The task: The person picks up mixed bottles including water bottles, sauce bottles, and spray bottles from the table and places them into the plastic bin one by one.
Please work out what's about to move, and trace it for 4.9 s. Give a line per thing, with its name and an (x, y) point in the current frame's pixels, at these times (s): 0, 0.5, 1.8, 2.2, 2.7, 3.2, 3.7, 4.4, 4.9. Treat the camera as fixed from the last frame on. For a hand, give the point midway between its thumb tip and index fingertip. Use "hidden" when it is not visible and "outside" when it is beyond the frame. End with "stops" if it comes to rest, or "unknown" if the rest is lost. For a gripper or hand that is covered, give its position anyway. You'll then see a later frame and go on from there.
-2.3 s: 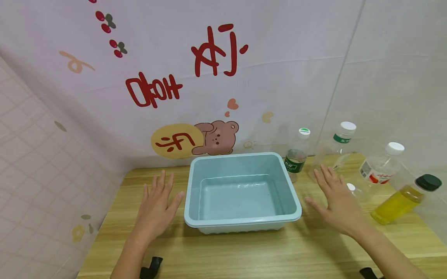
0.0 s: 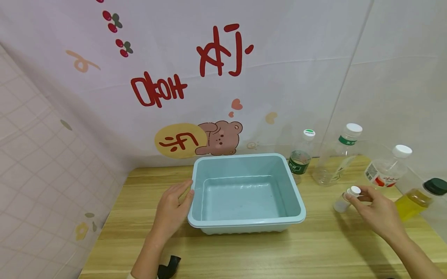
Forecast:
small clear bottle with white cap: (346, 200) (348, 199) (328, 168) (313, 156) (291, 147) (270, 141) (248, 142) (221, 154) (215, 161)
right hand: (352, 194) (353, 193) (337, 160) (320, 150) (297, 139) (274, 132) (250, 134) (221, 148) (214, 155)

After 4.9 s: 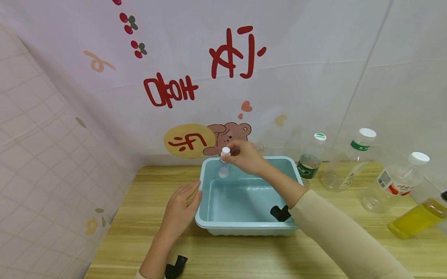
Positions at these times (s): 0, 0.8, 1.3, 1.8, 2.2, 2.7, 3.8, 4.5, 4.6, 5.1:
small clear bottle with white cap: (224, 163) (222, 178) (222, 185) stops
right hand: (223, 157) (219, 175) (221, 182) (222, 184) (223, 183) (220, 171) (256, 153) (305, 137) (310, 135) (320, 133)

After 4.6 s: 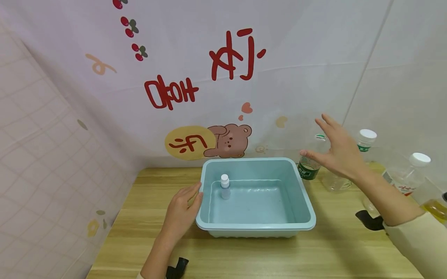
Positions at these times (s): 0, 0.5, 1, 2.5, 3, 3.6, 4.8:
short water bottle with green label: (309, 164) (309, 164) (311, 162) (312, 156) (315, 149) (316, 140) (296, 133)
right hand: (310, 136) (321, 133) (319, 139) (322, 136) (325, 127) (326, 116) (302, 105)

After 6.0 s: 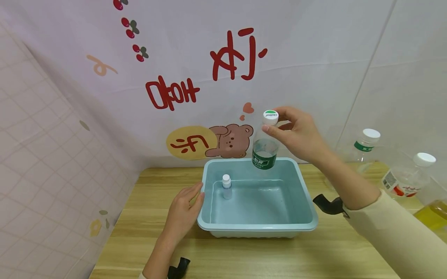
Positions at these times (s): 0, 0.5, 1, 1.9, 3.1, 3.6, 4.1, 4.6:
short water bottle with green label: (265, 148) (256, 163) (252, 172) (250, 180) stops
right hand: (266, 122) (255, 140) (250, 152) (247, 165) (247, 166) (248, 158) (258, 154) (279, 151)

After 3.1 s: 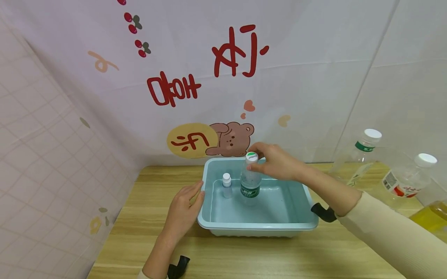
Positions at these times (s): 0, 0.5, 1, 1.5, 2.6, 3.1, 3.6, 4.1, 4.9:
right hand: (248, 162) (249, 154) (259, 150) (281, 146) (339, 132) (364, 127) (372, 128) (373, 133) (371, 137)

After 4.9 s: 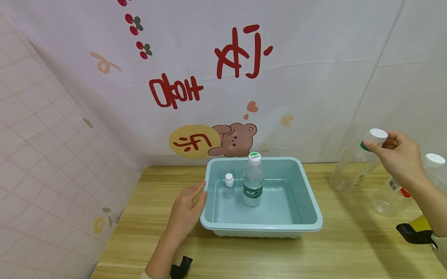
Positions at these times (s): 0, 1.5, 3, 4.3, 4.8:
large clear bottle with green neck band: (358, 161) (359, 154) (353, 139) (308, 142) (294, 155)
right hand: (377, 138) (384, 126) (377, 98) (321, 104) (303, 122)

